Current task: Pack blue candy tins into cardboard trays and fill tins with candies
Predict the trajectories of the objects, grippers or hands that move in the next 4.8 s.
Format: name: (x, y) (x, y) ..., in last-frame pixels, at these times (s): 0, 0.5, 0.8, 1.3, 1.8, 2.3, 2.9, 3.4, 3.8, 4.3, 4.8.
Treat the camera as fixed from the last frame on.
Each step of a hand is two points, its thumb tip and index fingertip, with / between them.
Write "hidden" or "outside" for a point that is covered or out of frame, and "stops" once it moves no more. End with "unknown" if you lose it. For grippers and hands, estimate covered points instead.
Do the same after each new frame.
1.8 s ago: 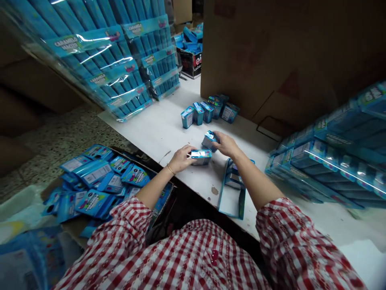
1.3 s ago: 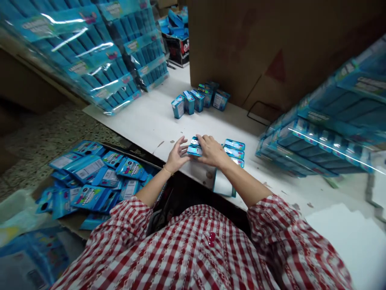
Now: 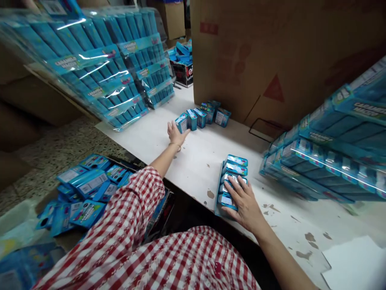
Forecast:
blue candy tin: (182, 122) (182, 148) (206, 228) (227, 221) (228, 220) (232, 214) stops
white and blue cardboard tray blank: (357, 266) (357, 266) (357, 266) (357, 266) (357, 266) (357, 266) (384, 289) outside (364, 241) stops
clear plastic sleeve: hidden hidden hidden hidden hidden hidden hidden hidden outside outside (271, 263)
left hand: (189, 131)/(176, 122) (181, 155)/(177, 148) (199, 237)/(203, 221) (215, 214)/(218, 206) (215, 216)/(218, 211) (215, 197)/(214, 183) (231, 205)/(232, 192) (247, 231)/(262, 226) (254, 243)/(266, 242) outside (251, 222)/(242, 215)
right hand: (223, 207)/(224, 183) (224, 204)/(224, 182) (215, 247)/(212, 219) (235, 235)/(234, 220) (236, 235)/(227, 218) (237, 231)/(244, 208) outside outside outside outside outside

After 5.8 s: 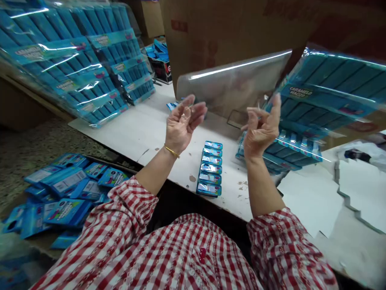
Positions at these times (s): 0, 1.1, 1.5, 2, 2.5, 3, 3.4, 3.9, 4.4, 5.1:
blue candy tin: (210, 178) (205, 203) (205, 200) (206, 199) (206, 198) (205, 200) (205, 200) (204, 200) (205, 201) (206, 197)
blue candy tin: (211, 168) (206, 191) (207, 188) stops
blue candy tin: (209, 189) (204, 215) (204, 213) (205, 212) (205, 211) (203, 213) (205, 214) (204, 214) (204, 215) (206, 209)
blue cardboard tray of tins: (210, 168) (207, 188) (206, 185) (206, 185) (207, 184) (206, 186) (206, 186) (205, 185) (205, 186) (206, 182)
clear plastic sleeve: (232, 89) (210, 149) (206, 152) (209, 147) (208, 145) (209, 150) (210, 149) (205, 150) (205, 160) (206, 163)
left hand: (190, 108)/(192, 99) (198, 155)/(199, 155) (194, 162)/(195, 154) (199, 154)/(198, 156) (196, 165)/(194, 169) (195, 168)/(192, 174) (195, 163)/(192, 169) (193, 172)/(192, 176) (191, 182)/(189, 186) (193, 182)/(192, 184)

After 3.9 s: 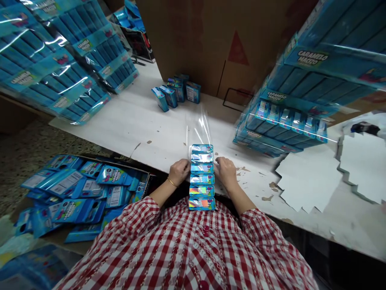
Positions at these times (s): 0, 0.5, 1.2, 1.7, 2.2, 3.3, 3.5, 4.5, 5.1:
blue candy tin: (201, 191) (202, 191) (202, 188) (202, 190) (202, 190) (202, 190) (202, 190) (203, 168) (203, 159)
blue candy tin: (202, 179) (202, 179) (202, 177) (203, 179) (203, 178) (203, 178) (203, 179) (203, 157) (203, 149)
blue candy tin: (201, 204) (202, 204) (202, 200) (201, 203) (201, 202) (200, 202) (200, 202) (203, 177) (203, 168)
blue cardboard tray of tins: (202, 176) (202, 176) (202, 173) (203, 175) (203, 173) (204, 174) (204, 174) (203, 156) (203, 149)
clear plastic sleeve: (200, 139) (201, 149) (201, 154) (205, 156) (205, 156) (205, 162) (206, 161) (203, 154) (201, 150)
left hand: (189, 163)/(189, 167) (188, 173)/(186, 176) (189, 175)/(188, 177) (189, 176)/(189, 179) (189, 178)/(189, 180) (190, 183)/(188, 178) (188, 182)/(187, 185) (189, 177)/(190, 180) (190, 175)/(189, 177)
right hand: (214, 162)/(216, 163) (214, 173)/(216, 178) (216, 176)/(217, 175) (220, 185)/(216, 183) (218, 185)/(215, 182) (217, 187)/(217, 188) (217, 189)/(218, 196) (217, 181)/(215, 183) (199, 186)/(194, 182)

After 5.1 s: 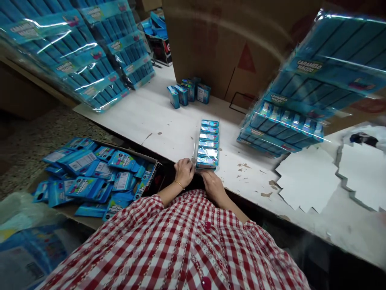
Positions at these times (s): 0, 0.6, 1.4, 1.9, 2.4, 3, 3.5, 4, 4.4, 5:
blue candy tin: (207, 153) (207, 153) (188, 140) (229, 118) (297, 92) (297, 90) (297, 90) hidden hidden hidden
blue candy tin: (208, 145) (208, 145) (197, 139) (243, 121) (309, 96) (311, 95) (311, 95) hidden hidden hidden
blue candy tin: (207, 162) (207, 162) (180, 141) (215, 115) (283, 88) (283, 86) (283, 86) hidden hidden hidden
blue cardboard tray of tins: (208, 144) (208, 144) (201, 140) (247, 129) (305, 106) (300, 99) stops
white and blue cardboard tray blank: (309, 177) (309, 177) (309, 177) (309, 177) (309, 177) (309, 177) (281, 206) (199, 158) (198, 153) (199, 154)
clear plastic sleeve: (207, 143) (206, 139) (200, 138) (251, 123) (308, 102) (301, 95) stops
left hand: (194, 166)/(193, 168) (199, 164)/(201, 165) (175, 137)/(174, 140) (215, 94)/(214, 97) (291, 69)/(287, 73) (238, 158)/(235, 155) (227, 204)/(233, 192) (180, 175)/(184, 165) (189, 165)/(189, 166) (188, 166)/(189, 167)
right hand: (202, 175)/(197, 172) (211, 119)/(213, 113) (222, 133)/(226, 139) (315, 110)/(310, 116) outside/(374, 103) (279, 187)/(286, 180) (249, 223)/(246, 207) (194, 182)/(189, 175) (200, 180)/(194, 173) (208, 180)/(207, 172)

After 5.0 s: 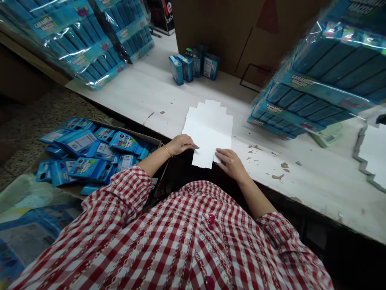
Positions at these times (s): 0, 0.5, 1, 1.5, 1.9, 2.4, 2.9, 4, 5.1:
white and blue cardboard tray blank: (208, 132) (211, 127) (211, 127) (211, 120) (209, 119) (207, 118) (205, 121) (206, 118) (207, 124)
left hand: (195, 147)/(195, 149) (204, 146)/(201, 147) (205, 146)/(202, 148) (205, 145)/(206, 146) (204, 143)/(204, 146) (207, 140)/(204, 143) (206, 144)/(205, 142) (200, 139)/(201, 141) (193, 111)/(187, 103)
right hand: (216, 162)/(215, 153) (211, 147)/(212, 150) (209, 162)/(205, 151) (216, 145)/(211, 138) (214, 147)/(211, 136) (213, 149)/(210, 137) (210, 146)/(210, 132) (208, 149)/(206, 138) (199, 150)/(198, 151)

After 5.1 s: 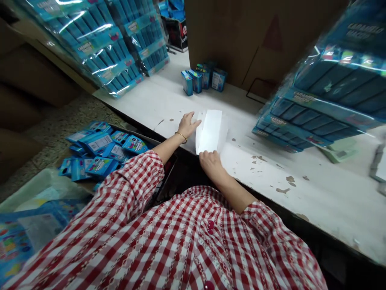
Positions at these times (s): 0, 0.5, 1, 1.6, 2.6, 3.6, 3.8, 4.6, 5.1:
white and blue cardboard tray blank: (211, 133) (214, 162) (216, 166) (215, 166) (212, 160) (218, 153) (223, 153) (227, 149) (227, 147)
left hand: (199, 120)/(195, 112) (201, 138)/(207, 135) (211, 139)/(211, 141) (212, 144)/(209, 136) (214, 146)/(215, 135) (213, 162)/(210, 164) (206, 151)/(218, 146) (219, 156)/(214, 154) (218, 137)/(218, 131)
right hand: (203, 157)/(202, 157) (223, 145)/(225, 139) (223, 143)/(220, 140) (222, 145)/(228, 135) (226, 145)/(224, 143) (228, 159)/(226, 162) unknown

